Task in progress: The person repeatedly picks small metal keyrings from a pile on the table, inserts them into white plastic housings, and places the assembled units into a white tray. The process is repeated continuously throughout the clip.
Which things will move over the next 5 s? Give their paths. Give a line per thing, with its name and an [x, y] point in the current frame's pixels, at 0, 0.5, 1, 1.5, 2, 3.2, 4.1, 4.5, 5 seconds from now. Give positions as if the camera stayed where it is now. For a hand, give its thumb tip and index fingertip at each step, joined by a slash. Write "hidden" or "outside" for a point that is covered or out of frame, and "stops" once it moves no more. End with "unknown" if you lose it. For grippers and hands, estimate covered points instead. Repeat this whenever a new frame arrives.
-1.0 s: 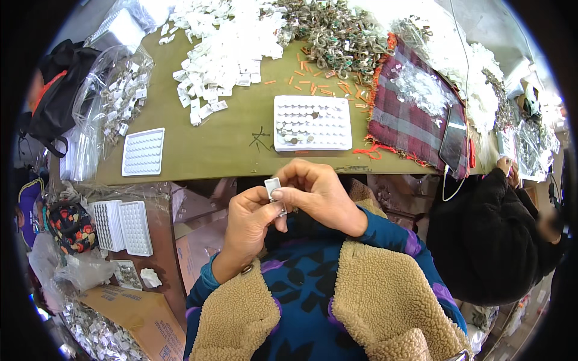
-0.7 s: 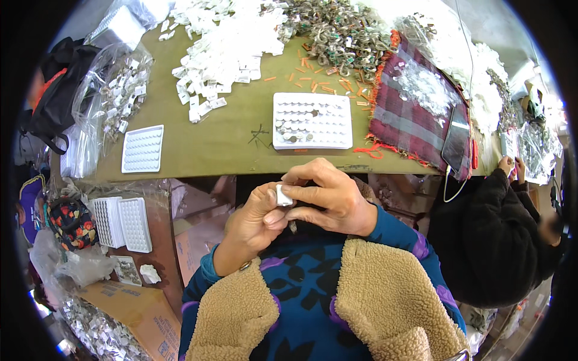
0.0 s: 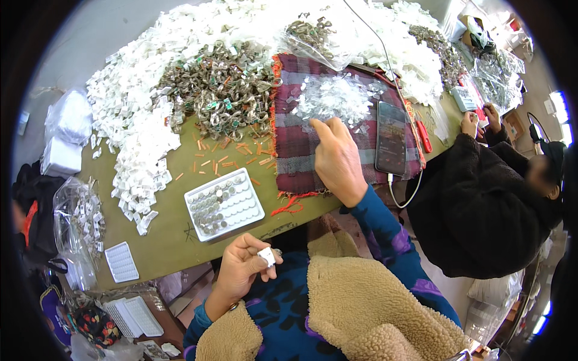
white plastic housing: [266, 257] [270, 255] [273, 251] [231, 264] hidden [177, 240] [183, 247] [187, 260] [193, 277]
white plastic housing: hidden hidden hidden hidden hidden [171, 188] [178, 230] [180, 242] [193, 265]
coiled wire with green circuit board: hidden hidden hidden hidden hidden hidden hidden [194, 81] [232, 280]
left hand: [265, 258]/[264, 247] [270, 258]/[268, 246] [274, 254]/[272, 242] [221, 263]/[230, 251] [230, 265]/[237, 258] [164, 224]/[178, 216] [173, 234]/[184, 223] [177, 246]/[184, 234] [204, 271]/[200, 256]
right hand: [322, 144]/[313, 128] [327, 150]/[323, 144] [302, 132]/[303, 128] [251, 260]/[217, 253] [251, 272]/[217, 262] [184, 192]/[179, 188] [205, 124]/[205, 120] [197, 68]/[189, 68] [211, 268]/[206, 258]

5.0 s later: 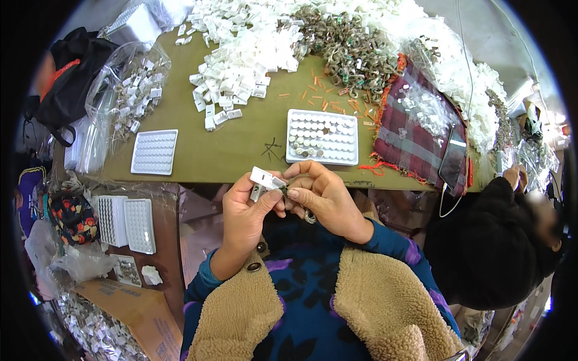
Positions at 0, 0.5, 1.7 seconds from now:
white plastic housing: [256, 192] [259, 191] [247, 185]
white plastic housing: [266, 179] [272, 175] [253, 166]
coiled wire with green circuit board: [305, 209] [309, 205] [268, 170]
left hand: [277, 189]/[276, 174] [278, 187]/[276, 172] [260, 175]/[263, 168]
right hand: [290, 187]/[286, 177] [295, 192]/[294, 188] [278, 182]/[271, 167]

